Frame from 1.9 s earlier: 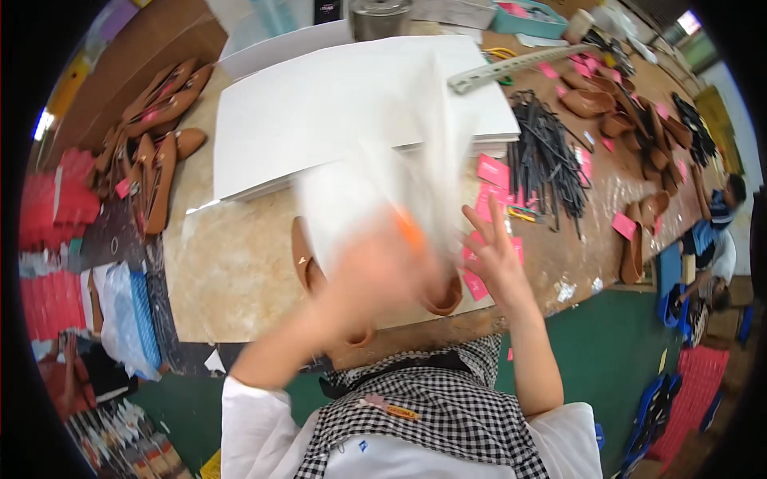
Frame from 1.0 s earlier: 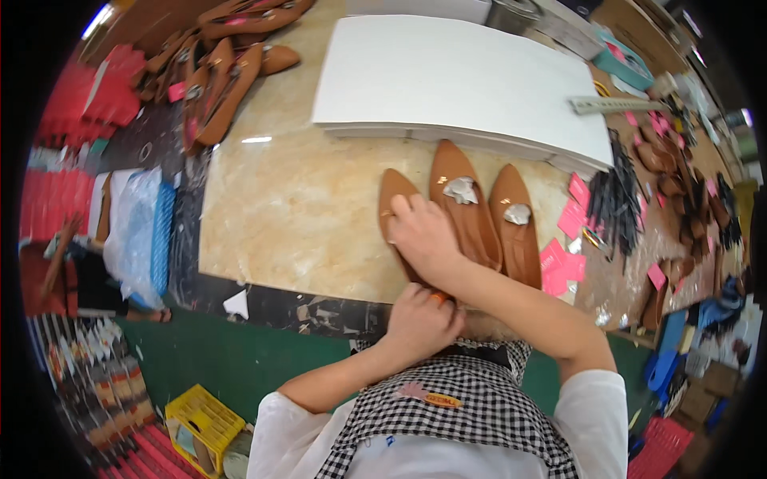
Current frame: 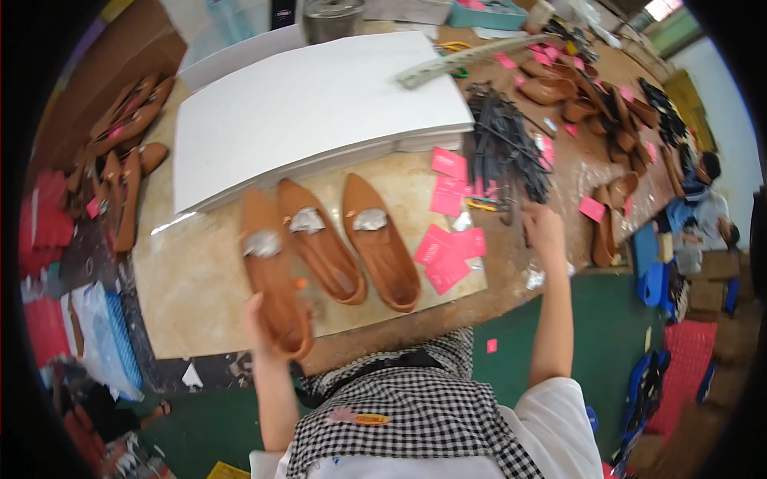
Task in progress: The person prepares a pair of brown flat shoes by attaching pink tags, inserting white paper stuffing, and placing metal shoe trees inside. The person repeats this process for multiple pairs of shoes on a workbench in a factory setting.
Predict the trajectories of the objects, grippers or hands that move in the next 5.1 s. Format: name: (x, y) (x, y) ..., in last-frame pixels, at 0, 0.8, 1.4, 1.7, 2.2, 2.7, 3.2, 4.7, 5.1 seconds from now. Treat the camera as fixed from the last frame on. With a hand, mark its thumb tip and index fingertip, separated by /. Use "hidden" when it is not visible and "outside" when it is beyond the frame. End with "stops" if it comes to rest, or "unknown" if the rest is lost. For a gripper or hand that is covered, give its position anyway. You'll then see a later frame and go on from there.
brown flat shoe: (273, 275) (267, 246) (213, 279) (213, 279) (213, 279) (213, 279) (213, 279) (213, 279) (211, 267)
brown flat shoe: (321, 242) (321, 242) (321, 242) (299, 264) (286, 236) (264, 273) (266, 259) (266, 259) (259, 254)
brown flat shoe: (380, 242) (380, 242) (380, 242) (380, 242) (380, 242) (380, 242) (354, 253) (322, 250) (309, 258)
white stuffing paper: (261, 244) (265, 208) hidden hidden hidden hidden hidden hidden hidden
black shoe tree rod: (525, 223) (285, 230) (199, 298) (199, 298) (199, 298) (199, 298) hidden hidden hidden
black shoe tree rod: hidden hidden hidden (518, 203) (312, 233) (273, 290) (236, 292) hidden hidden
left hand: (252, 291)/(287, 278) (250, 279)/(278, 244) (259, 265)/(229, 248) (281, 278)/(308, 266) (283, 266)/(297, 240) (237, 282)/(224, 261) (333, 256)/(349, 247) (314, 264)/(303, 242) (246, 257)/(229, 215)
right hand: (525, 214)/(529, 215) (301, 262)/(296, 241) (518, 194)/(527, 197) (517, 228)/(521, 221) (339, 270)/(333, 253) (480, 191)/(476, 182) (552, 224)/(548, 212) (387, 261)/(385, 236) (386, 284)/(386, 278)

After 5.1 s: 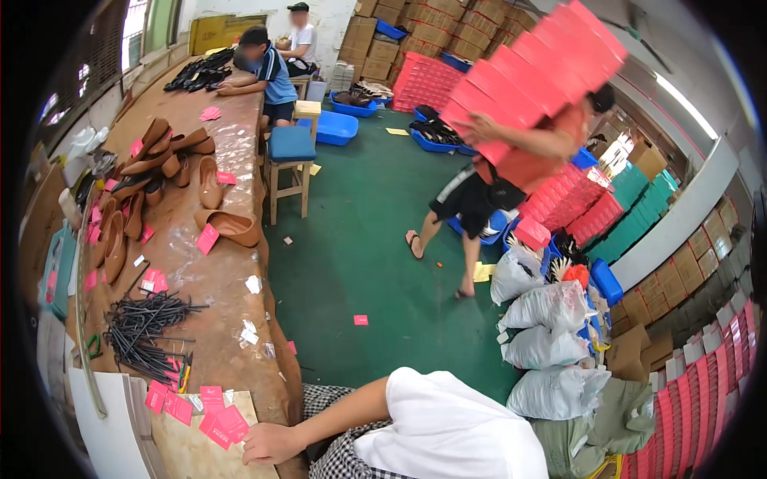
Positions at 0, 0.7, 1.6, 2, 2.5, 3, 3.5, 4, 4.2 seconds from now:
pile of black shoe tree rods: (146, 333) (146, 333) (146, 333) (141, 327) (138, 331) (144, 349) (143, 355) stops
right hand: (257, 462)/(251, 462) (261, 436)/(251, 438) (242, 444)/(240, 446) (179, 303)/(171, 303) (181, 244)/(174, 245) (153, 271)/(150, 268) (139, 247)/(126, 234) (158, 244)/(161, 242) (123, 229)/(121, 224)

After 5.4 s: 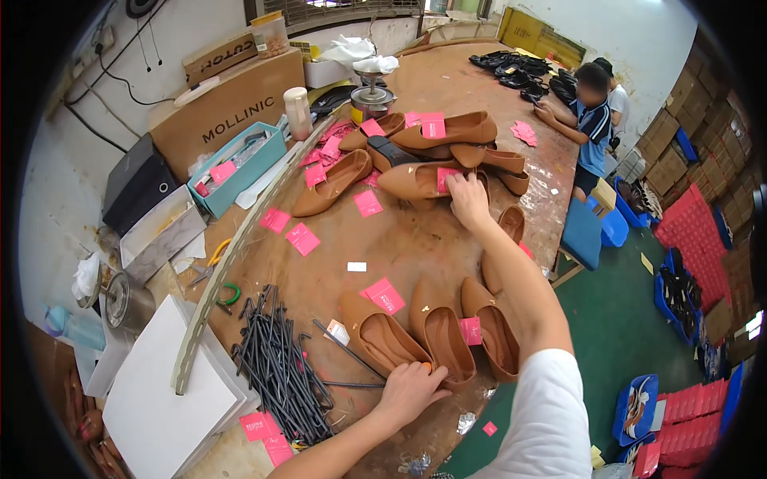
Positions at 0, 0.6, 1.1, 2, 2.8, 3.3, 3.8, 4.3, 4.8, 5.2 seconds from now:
brown flat shoe: (381, 335) (298, 408) outside outside stops
brown flat shoe: (441, 335) (387, 426) outside hidden hidden hidden hidden hidden outside outside
brown flat shoe: hidden (486, 209) (283, 443) outside outside outside outside stops
brown flat shoe: (425, 181) (394, 329) stops
white stuffing paper: hidden hidden (151, 424) (151, 448) outside (242, 478) outside stops
white stuffing paper: hidden hidden hidden hidden (158, 429) (158, 429) (176, 450) outside outside outside
left hand: (449, 392)/(438, 378) outside outside (168, 451)/(161, 448) outside outside (211, 465)/(203, 459) outside outside (179, 454)/(162, 441)
right hand: (456, 197)/(452, 185) (479, 213)/(489, 208) outside outside/(260, 468) outside (246, 467)/(231, 444) outside/(264, 470) outside outside outside

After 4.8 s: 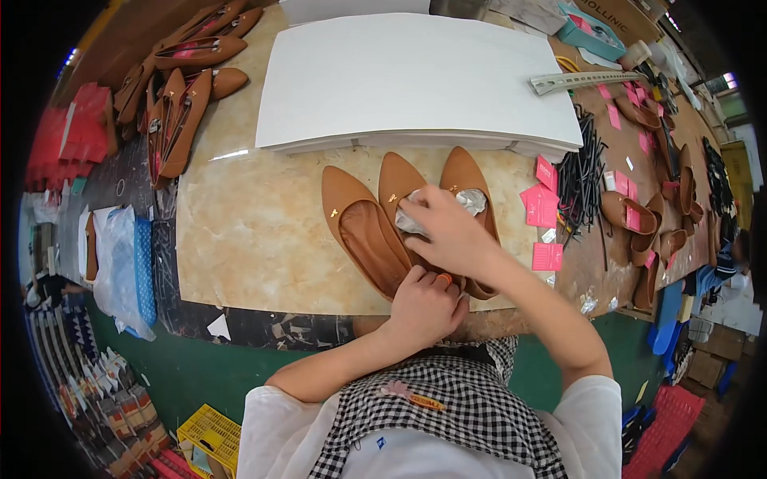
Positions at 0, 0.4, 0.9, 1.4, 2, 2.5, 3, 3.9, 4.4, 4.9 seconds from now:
brown flat shoe: (363, 234) (363, 234) (363, 234) (363, 231) (377, 233) (367, 225) (373, 214) (389, 212) (316, 244) (277, 247)
brown flat shoe: (410, 218) (440, 225) (440, 225) (440, 225) (440, 225) (440, 225) (440, 225) (440, 225) (440, 225) (431, 241)
white stuffing paper: (412, 216) (425, 198) (425, 198) (425, 198) (425, 198) (425, 198) (425, 198) (425, 198) (425, 198) (429, 207)
white stuffing paper: (419, 78) (433, 81) (497, 205) (410, 197) (348, 216) (346, 206) (344, 186) (383, 201) (314, 223) (275, 229)
black shoe tree rod: hidden hidden hidden hidden hidden hidden hidden (437, 238) (323, 264) (262, 271)
left hand: (461, 297)/(447, 297) (463, 119)/(446, 91) (496, 331)/(512, 313) (385, 256)/(386, 246) (419, 288)/(406, 286) (342, 247)/(328, 218) (329, 228)/(365, 214) (349, 244)/(373, 219) (293, 244)/(260, 224) (401, 247)/(426, 244)
right hand: (417, 221)/(409, 194) (443, 222)/(442, 192) (525, 244)/(493, 229) (416, 203)/(404, 171) (360, 193)/(359, 173) (578, 193)/(587, 198) (629, 233)/(623, 223) (443, 267)/(438, 245) (587, 213)/(591, 209) (547, 235)/(557, 214)

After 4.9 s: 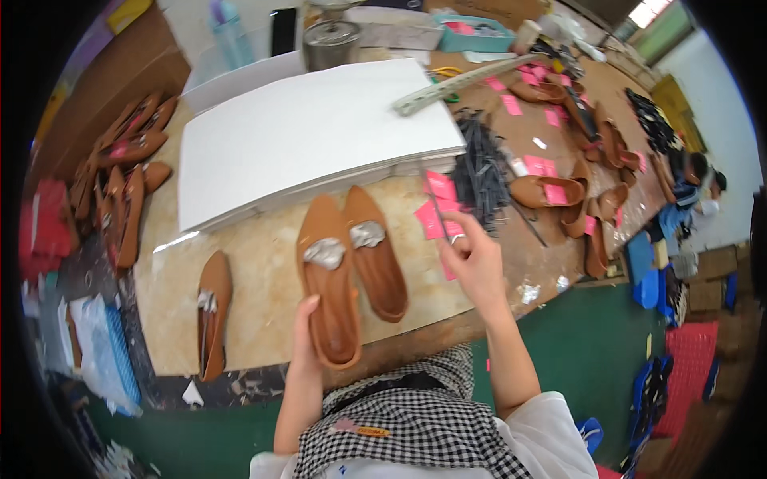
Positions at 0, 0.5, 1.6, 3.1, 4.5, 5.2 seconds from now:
brown flat shoe: (213, 315) (213, 315) (213, 315) (152, 262) hidden hidden
brown flat shoe: (328, 281) (303, 267) (240, 295) (181, 259) hidden hidden
brown flat shoe: (376, 254) (376, 254) (341, 249) (212, 264) hidden hidden
brown flat shoe: (546, 192) (546, 192) (546, 192) hidden (439, 217) (300, 299)
brown flat shoe: (596, 243) (596, 243) (596, 243) hidden (593, 236) (546, 255)
brown flat shoe: (612, 201) (612, 201) (612, 201) (612, 201) (612, 201) (522, 229)
white stuffing paper: (367, 235) (367, 235) (335, 230) (204, 272) hidden hidden
white stuffing paper: (324, 253) (298, 243) (242, 269) hidden hidden hidden
black shoe tree rod: (436, 206) (320, 264) (238, 317) hidden hidden hidden
left hand: (307, 293)/(337, 286) (297, 293)/(307, 271) (326, 264)/(351, 256) (194, 301)/(188, 289) (430, 229)/(425, 228) (258, 219)/(235, 182)
right hand: (442, 244)/(448, 220) (336, 298)/(332, 277) (489, 281)/(484, 267) (400, 288)/(390, 275) (604, 241)/(599, 236) (553, 245)/(544, 224)

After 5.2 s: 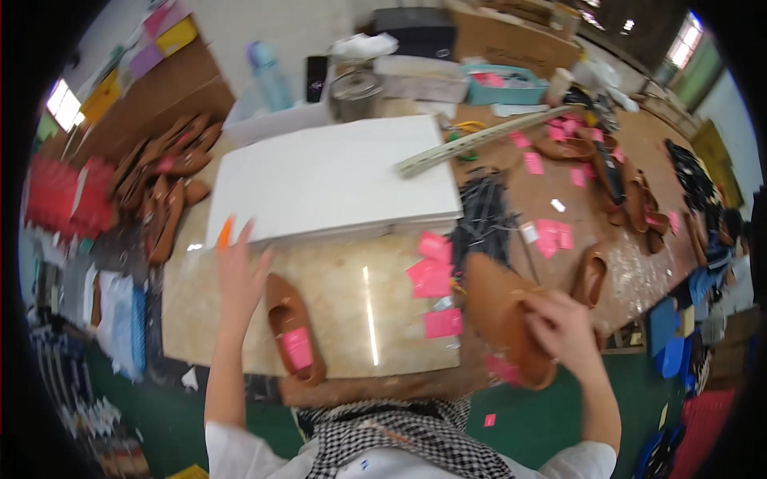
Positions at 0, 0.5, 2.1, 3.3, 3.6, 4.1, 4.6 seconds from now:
brown flat shoe: (513, 329) (344, 322) (344, 322) (344, 322) (344, 322) (392, 341) (399, 333)
brown flat shoe: (497, 299) (306, 304) (306, 304) (320, 289) (322, 293) (364, 297) (364, 297)
white stuffing paper: (330, 177) (317, 186) (338, 308) (338, 308) hidden hidden hidden
white stuffing paper: hidden hidden (300, 187) (307, 299) (305, 288) (328, 291) (328, 291)
white stuffing paper: hidden hidden hidden (314, 185) (314, 185) (311, 185) (318, 224)
left hand: (266, 253)/(250, 220) (319, 205)/(312, 193) (318, 188)/(304, 156) (376, 371)/(352, 333) (372, 371)/(348, 335) (334, 196)/(331, 171) (352, 261)/(353, 256)
right hand: (534, 316)/(527, 295) (381, 308)/(388, 282) (409, 320)/(409, 295) (325, 291)/(315, 274) (328, 269)/(324, 246) (394, 286)/(402, 252) (403, 289)/(419, 258)

